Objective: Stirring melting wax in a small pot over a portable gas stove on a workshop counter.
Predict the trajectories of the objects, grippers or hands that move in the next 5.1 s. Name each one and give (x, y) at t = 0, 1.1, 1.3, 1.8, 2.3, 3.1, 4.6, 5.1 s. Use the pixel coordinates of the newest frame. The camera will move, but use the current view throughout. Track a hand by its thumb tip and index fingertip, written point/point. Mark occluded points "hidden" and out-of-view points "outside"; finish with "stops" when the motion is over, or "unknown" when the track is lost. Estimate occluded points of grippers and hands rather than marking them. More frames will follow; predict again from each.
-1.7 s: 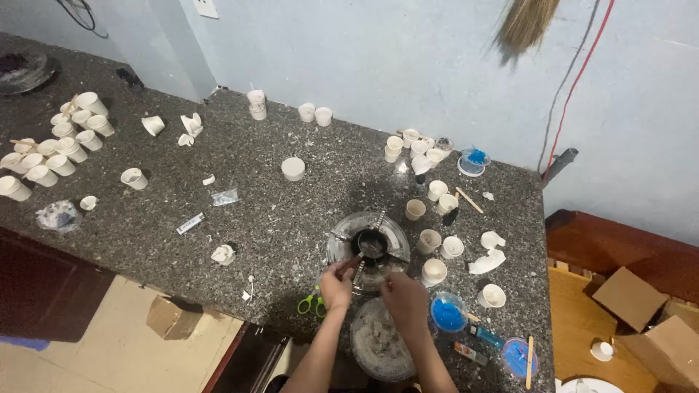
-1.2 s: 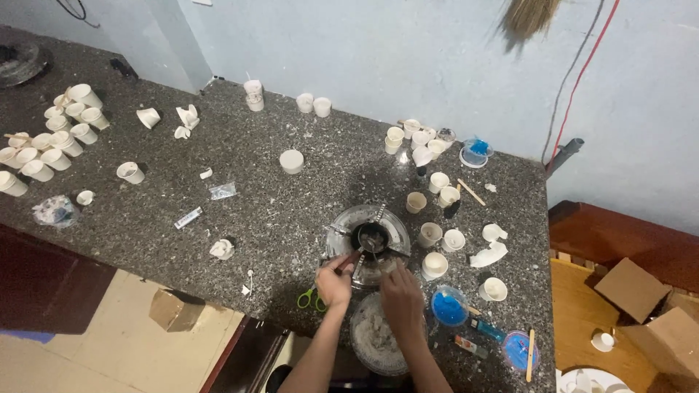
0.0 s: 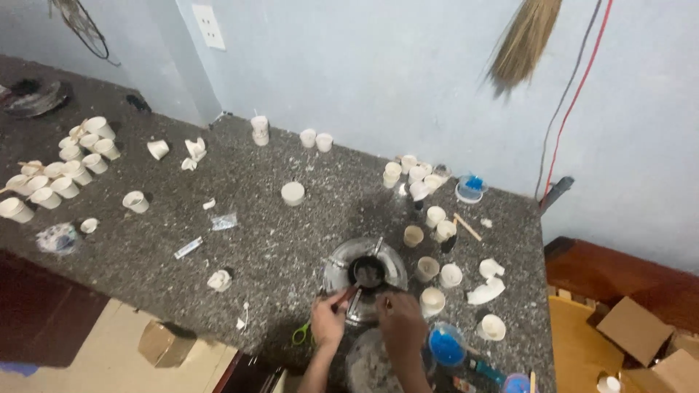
left hand: (345, 305)/(344, 288) (345, 306)/(342, 295) (339, 310)/(339, 295) (336, 304)/(336, 295) (339, 307)/(338, 293) (337, 308)/(340, 297) stops
right hand: (382, 298)/(385, 303) (386, 306)/(385, 307) (387, 309)/(387, 317) (387, 307)/(388, 311) (383, 293)/(382, 301) (390, 291)/(391, 302) (384, 292)/(388, 301) (381, 303)/(382, 306)

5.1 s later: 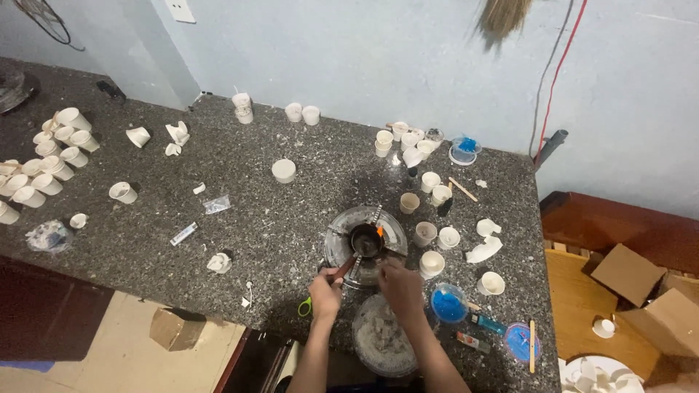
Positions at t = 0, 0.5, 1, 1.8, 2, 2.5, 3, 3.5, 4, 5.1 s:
right hand: (382, 269)/(383, 272) (389, 271)/(389, 271) (390, 264)/(391, 265) (389, 245)/(388, 250) (384, 253)/(383, 259) (380, 256)/(378, 259) (388, 252)/(389, 252) (388, 250)/(388, 250) (395, 246)/(395, 248) (388, 259)/(386, 260)

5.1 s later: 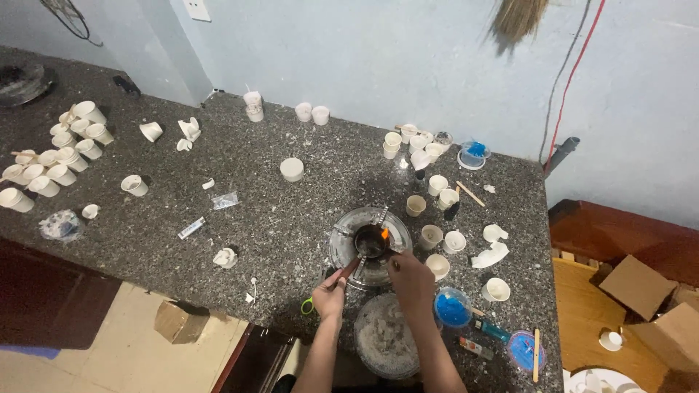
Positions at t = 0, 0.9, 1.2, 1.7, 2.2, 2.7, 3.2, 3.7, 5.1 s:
small metal pot with wooden handle: (370, 243) (373, 244) (372, 242) (372, 234) (378, 236) (383, 237) (382, 236) (378, 234) (377, 231)
left hand: (343, 279)/(339, 271) (342, 273)/(342, 267) (349, 268)/(347, 272) (348, 266)/(346, 265) (353, 266)/(352, 264) (354, 265)/(352, 261) stops
right hand: (392, 261)/(390, 262) (387, 274)/(388, 272) (386, 275)/(387, 275) (389, 269)/(390, 269) (388, 266)/(389, 267) (402, 252)/(404, 252) (399, 243)/(403, 253) (405, 249)/(397, 262) (398, 249)/(397, 266)

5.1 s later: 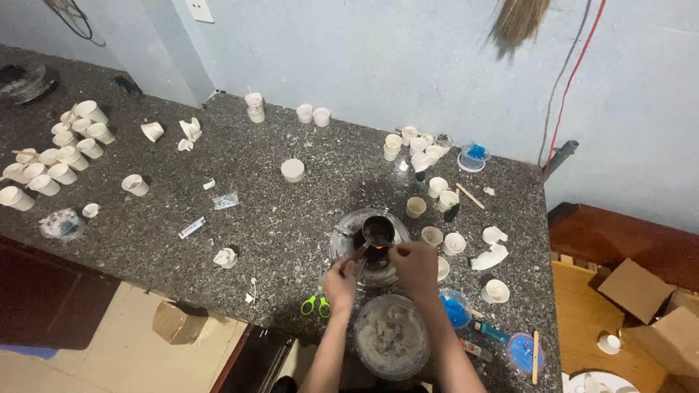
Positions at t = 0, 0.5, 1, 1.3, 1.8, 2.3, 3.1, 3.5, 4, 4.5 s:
right hand: (399, 249)/(398, 267) (401, 250)/(401, 261) (406, 251)/(403, 265) (403, 248)/(401, 261) (406, 244)/(403, 258) (398, 240)/(408, 260) (403, 254)/(408, 274) (386, 264)/(396, 275) (406, 251)/(415, 265) (398, 263)/(402, 277)

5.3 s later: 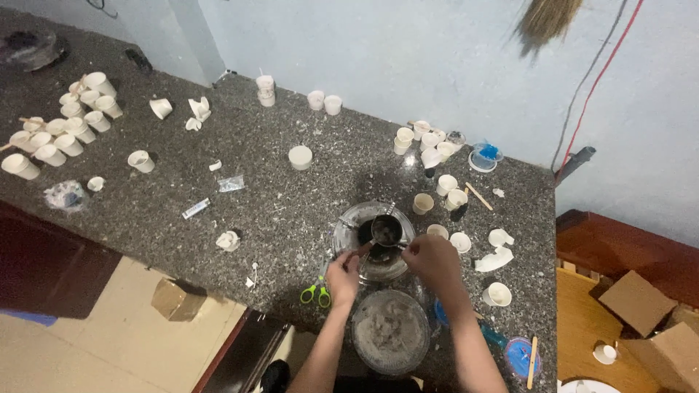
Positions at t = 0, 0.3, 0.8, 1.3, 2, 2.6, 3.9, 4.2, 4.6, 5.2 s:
thin metal stirring tool: (398, 245) (398, 242) (396, 245) (399, 238) (390, 243) (392, 242) (400, 229) (390, 246) (393, 243) (388, 246)
right hand: (407, 253)/(409, 258) (408, 251)/(410, 264) (407, 252)/(408, 262) (409, 243)/(410, 243) (398, 254)/(398, 263) (403, 245)/(407, 256) (417, 237)/(419, 246) (396, 259)/(403, 265) (406, 246)/(412, 256) (403, 253)/(404, 260)

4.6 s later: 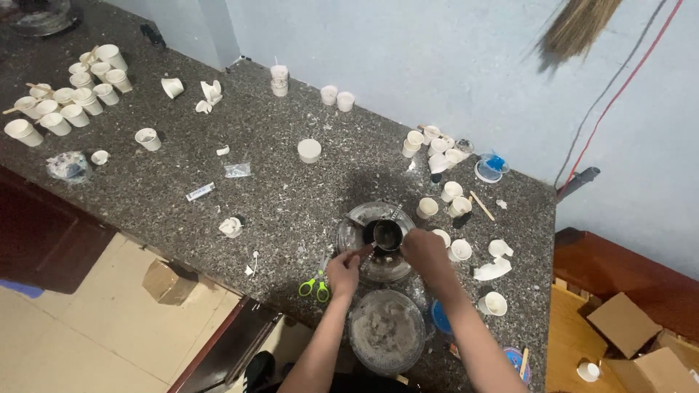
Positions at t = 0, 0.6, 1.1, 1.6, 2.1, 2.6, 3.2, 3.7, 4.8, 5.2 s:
thin metal stirring tool: (396, 242) (392, 245) (399, 240) (397, 243) (398, 238) (399, 236) (396, 236) (396, 232) (399, 235) (406, 226)
right hand: (409, 246)/(414, 257) (406, 253)/(406, 260) (408, 248)/(411, 257) (405, 246)/(406, 249) (403, 239)/(404, 239) (406, 235)/(406, 235) (401, 236)/(400, 236) (400, 233)/(400, 234) (405, 237)/(403, 238) (421, 228)/(419, 226)

